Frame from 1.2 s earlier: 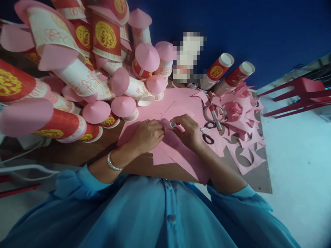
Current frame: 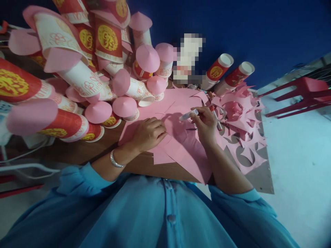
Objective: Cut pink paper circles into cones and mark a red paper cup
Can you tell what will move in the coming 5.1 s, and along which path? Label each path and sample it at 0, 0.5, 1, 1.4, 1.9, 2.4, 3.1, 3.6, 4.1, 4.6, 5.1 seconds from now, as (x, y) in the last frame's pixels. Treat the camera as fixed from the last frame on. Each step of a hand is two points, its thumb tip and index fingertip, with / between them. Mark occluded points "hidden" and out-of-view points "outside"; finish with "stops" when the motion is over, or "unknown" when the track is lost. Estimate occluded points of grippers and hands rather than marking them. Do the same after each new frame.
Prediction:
white glue stick: (188, 115) (188, 114) (171, 127) (171, 129) (171, 130) (191, 117) (174, 123) (177, 120) (180, 118) (173, 124) (176, 119)
left hand: (166, 131)/(165, 133) (168, 134)/(167, 136) (170, 131)/(167, 125) (169, 130)/(168, 129) (170, 130)/(168, 129) (168, 130)/(168, 130) (168, 134)/(164, 138) stops
right hand: (189, 113)/(190, 111) (187, 113)/(188, 111) (179, 126)/(179, 124) (182, 121)/(180, 133) (179, 124)/(181, 134) (190, 118)/(192, 115) (171, 125)/(172, 123) (174, 122)/(174, 121) (177, 120)/(177, 119) (170, 126)/(169, 124) (172, 121)/(173, 119)

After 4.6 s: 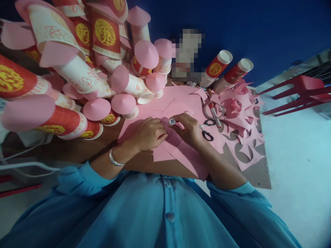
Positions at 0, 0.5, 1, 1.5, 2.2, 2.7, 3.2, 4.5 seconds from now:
white glue stick: (172, 121) (175, 116) (179, 116) (186, 110) (178, 118) (191, 109) (178, 117) (186, 114)
pink paper circle: (168, 127) (168, 126) (168, 126) (168, 126) (169, 128) (169, 126) (169, 128) (179, 126)
left hand: (165, 132)/(162, 135) (165, 132)/(164, 136) (166, 132)/(163, 136) (165, 132)/(164, 136) (165, 132)/(163, 136) (166, 132)/(164, 136) (165, 132)/(164, 135) (185, 117)/(185, 112)
right hand: (169, 124)/(169, 122) (172, 118)/(172, 117) (176, 118)/(175, 116) (184, 112)/(185, 110) (174, 120)/(174, 118) (187, 110)/(187, 107) (175, 118)/(174, 115) (200, 112)/(190, 115)

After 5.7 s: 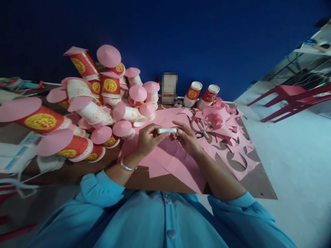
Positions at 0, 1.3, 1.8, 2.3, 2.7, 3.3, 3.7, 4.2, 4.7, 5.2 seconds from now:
white glue stick: (168, 131) (187, 120) (183, 123) (190, 122) hidden hidden hidden hidden (179, 130) (179, 130)
pink paper circle: (164, 143) (164, 143) (164, 143) (164, 143) (164, 143) (165, 138) (161, 132) (158, 133) (156, 137) (156, 132)
left hand: (167, 132)/(164, 132) (173, 116)/(172, 117) (175, 121)/(172, 119) (160, 138)/(160, 130) (156, 144)/(159, 134) (158, 140)/(159, 133) (160, 131)/(157, 132) (157, 129)/(153, 133) (156, 130)/(154, 134) (154, 127)/(151, 131)
right hand: (176, 131)/(173, 127) (188, 120)/(187, 119) (184, 123)/(183, 121) (191, 123)/(190, 121) (176, 131)/(175, 128) (170, 140)/(169, 132) (173, 134)/(173, 135) (177, 122)/(173, 112) (176, 100)/(171, 91) (171, 120)/(169, 120)

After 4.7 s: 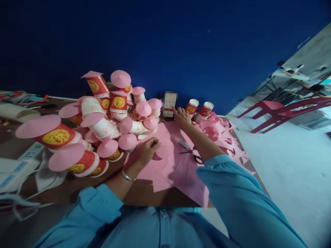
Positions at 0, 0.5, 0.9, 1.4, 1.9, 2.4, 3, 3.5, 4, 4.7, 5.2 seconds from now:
pink paper circle: (163, 149) (163, 145) (164, 145) (166, 150) (167, 153) (167, 154) (168, 152) (168, 152) (168, 152) (169, 149) (170, 150)
left hand: (161, 143)/(158, 146) (159, 140)/(156, 144) (159, 142)/(156, 145) (165, 148)/(162, 149) (168, 151)/(165, 152) (168, 152)/(165, 153) (169, 152)/(168, 152) (171, 158)/(166, 157) (171, 154)/(166, 155) (165, 146)/(161, 149) (166, 149)/(165, 149)
right hand: (177, 115)/(172, 106) (174, 133)/(171, 133) (171, 144)/(173, 146) (169, 147)/(172, 149) (168, 149)/(172, 151) (170, 151)/(170, 143) (169, 152)/(171, 153) (169, 151)/(171, 154) (170, 150)/(172, 152) (176, 143)/(176, 144) (172, 151)/(171, 152)

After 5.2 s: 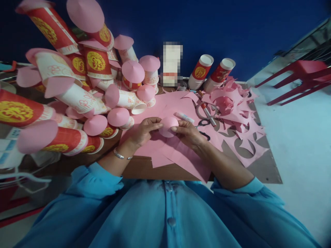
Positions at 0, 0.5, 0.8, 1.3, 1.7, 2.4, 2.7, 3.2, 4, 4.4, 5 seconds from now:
right hand: (171, 128)/(171, 129) (172, 123)/(176, 128) (177, 117)/(176, 121) (174, 122)/(176, 126) (182, 112)/(173, 119) (178, 119)/(174, 123) (172, 127)/(171, 126) (171, 129)/(171, 127) (174, 121)/(175, 124) (173, 121)/(175, 126) (174, 121)/(176, 127)

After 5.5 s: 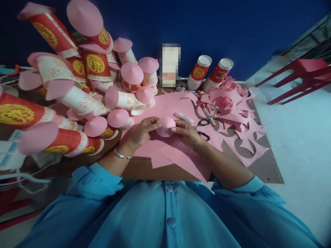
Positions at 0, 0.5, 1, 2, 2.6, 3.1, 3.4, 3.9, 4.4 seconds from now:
right hand: (171, 128)/(169, 126) (169, 130)/(168, 128) (174, 121)/(173, 124) (176, 118)/(174, 124) (170, 132)/(169, 129) (171, 127)/(172, 130) (168, 134)/(167, 130) (171, 124)/(172, 130) (174, 118)/(175, 126)

